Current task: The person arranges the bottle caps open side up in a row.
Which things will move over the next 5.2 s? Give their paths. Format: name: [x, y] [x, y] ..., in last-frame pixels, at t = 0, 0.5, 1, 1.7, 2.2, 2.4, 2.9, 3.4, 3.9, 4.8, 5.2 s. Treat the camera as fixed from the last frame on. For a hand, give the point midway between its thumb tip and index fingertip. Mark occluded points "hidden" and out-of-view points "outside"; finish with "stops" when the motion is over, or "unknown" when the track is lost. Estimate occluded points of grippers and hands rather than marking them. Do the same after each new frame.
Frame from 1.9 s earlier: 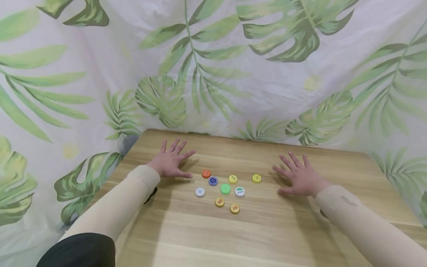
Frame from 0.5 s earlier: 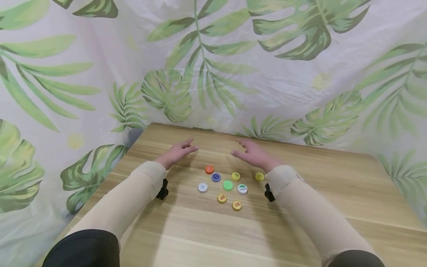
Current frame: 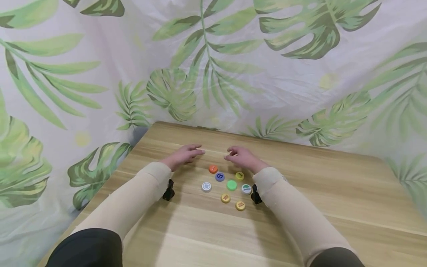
orange-red bottle cap: [213, 169] [213, 169] [215, 169] [217, 168] [214, 162] stops
left hand: [195, 148] [203, 162] [202, 167] [207, 166] [204, 160] [203, 157] [202, 156] [202, 158] [202, 159] [204, 165] [215, 169]
right hand: [218, 153] [212, 165] [214, 169] [213, 169] [210, 162] [210, 160] [207, 157] [208, 160] [208, 161] [227, 161] [238, 164]

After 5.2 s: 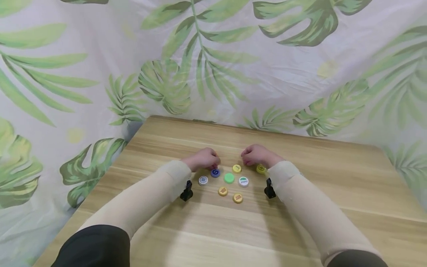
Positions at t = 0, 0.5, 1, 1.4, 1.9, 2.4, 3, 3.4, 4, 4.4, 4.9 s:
pale yellow bottle cap: [237, 168] [237, 168] [232, 167] [226, 159] [218, 146] [222, 152] stops
left hand: [211, 163] [222, 165] [223, 163] [217, 157] [209, 143] [213, 149] [196, 149] [203, 150] stops
right hand: [234, 158] [233, 169] [228, 169] [222, 159] [214, 145] [218, 151] [217, 154] stops

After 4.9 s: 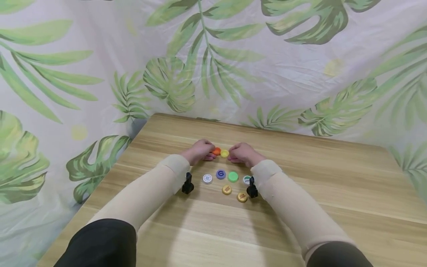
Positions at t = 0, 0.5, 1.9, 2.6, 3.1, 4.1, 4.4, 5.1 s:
bright yellow bottle cap: hidden hidden [266, 167] [259, 164] [250, 159] [242, 152] [243, 154] [237, 154]
left hand: [206, 147] [216, 155] [248, 162] [249, 163] [240, 158] [232, 148] [232, 150] [211, 142]
right hand: [222, 153] [232, 152] [263, 167] [252, 166] [244, 160] [236, 149] [237, 152] [233, 153]

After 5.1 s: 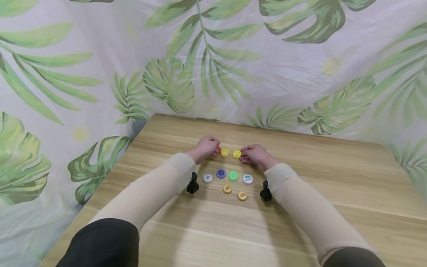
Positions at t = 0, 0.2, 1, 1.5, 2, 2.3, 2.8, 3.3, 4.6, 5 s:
blue bottle cap: [221, 174] [221, 174] [221, 174] [229, 164] [231, 164] [232, 159] [238, 149] [245, 149] [244, 153] [243, 153]
left hand: [211, 142] [206, 146] [210, 165] [218, 160] [222, 161] [222, 157] [227, 145] [234, 141] [208, 146] [215, 154]
right hand: [233, 152] [231, 153] [227, 160] [226, 162] [226, 165] [227, 161] [234, 148] [241, 146] [241, 149] [240, 150]

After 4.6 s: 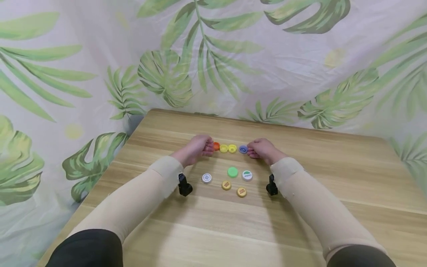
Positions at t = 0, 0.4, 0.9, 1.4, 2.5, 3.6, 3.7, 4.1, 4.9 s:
white bottle cap with blue-grey print: [207, 178] [207, 178] [207, 178] [207, 178] [220, 161] [229, 142] [231, 141] [236, 138] [247, 142]
left hand: [206, 142] [213, 150] [215, 150] [209, 151] [208, 160] [220, 141] [222, 140] [227, 136] [236, 135]
right hand: [240, 145] [239, 146] [238, 147] [237, 148] [219, 161] [224, 141] [226, 140] [231, 136] [243, 135]

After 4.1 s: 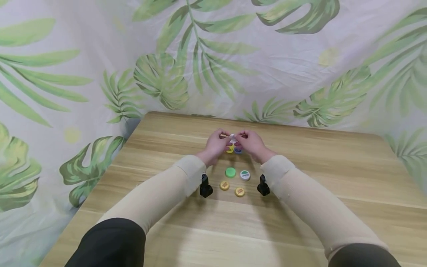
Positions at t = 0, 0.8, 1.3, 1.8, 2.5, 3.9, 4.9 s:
white bottle cap with blue-grey print: [233, 139] [243, 142] [253, 149] [252, 150] [248, 149] stops
green bottle cap: [230, 172] [230, 172] [230, 172] [230, 172] [230, 172] [240, 163] [244, 150]
left hand: [223, 136] [233, 135] [245, 142] [242, 140] [222, 148] [230, 159] [234, 147]
right hand: [227, 137] [240, 135] [246, 143] [246, 148] [242, 147] [238, 160] [238, 151]

